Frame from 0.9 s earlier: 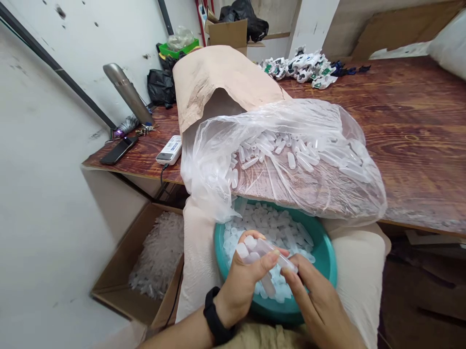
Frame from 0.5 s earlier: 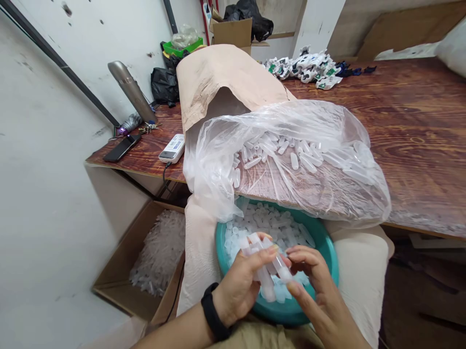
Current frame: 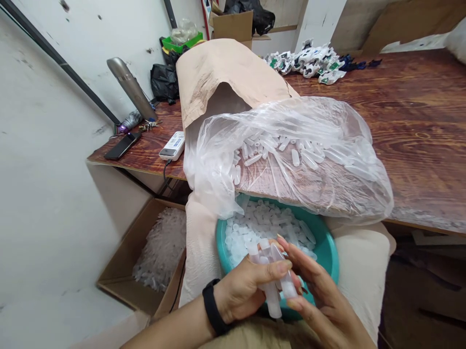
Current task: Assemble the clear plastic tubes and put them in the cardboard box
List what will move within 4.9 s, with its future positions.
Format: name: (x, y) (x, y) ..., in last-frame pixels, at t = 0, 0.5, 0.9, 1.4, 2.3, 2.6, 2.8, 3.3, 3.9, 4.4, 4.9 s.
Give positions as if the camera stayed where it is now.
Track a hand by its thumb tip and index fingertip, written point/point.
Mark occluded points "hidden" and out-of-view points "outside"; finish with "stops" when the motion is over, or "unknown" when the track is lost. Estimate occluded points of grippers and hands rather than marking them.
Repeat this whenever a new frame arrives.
bunch of clear plastic tubes: (273, 273) (278, 222) (288, 218) (272, 216) (266, 244) (260, 236) (260, 240) (261, 245) (266, 249) (217, 243) hidden
small translucent tube cap: hidden hidden hidden hidden (285, 252) (292, 249) (290, 250) (289, 251) (296, 258) hidden hidden
left hand: (291, 265)/(290, 271) (286, 232)/(285, 225) (297, 215)/(293, 209) (284, 228)/(282, 213) (285, 240)/(270, 227) (277, 231)/(262, 222) (276, 233)/(260, 223) (281, 242)/(262, 233) (286, 248)/(266, 235) (232, 237)/(219, 225) unknown
right hand: (290, 290)/(289, 246) (277, 268)/(265, 258) (277, 264)/(264, 260) (277, 261)/(273, 260) (288, 259)/(282, 244) (293, 254)/(285, 237) (288, 255)/(282, 236) (292, 258)/(288, 242) (297, 262)/(291, 265) (289, 262)/(284, 271) (291, 236)/(290, 228)

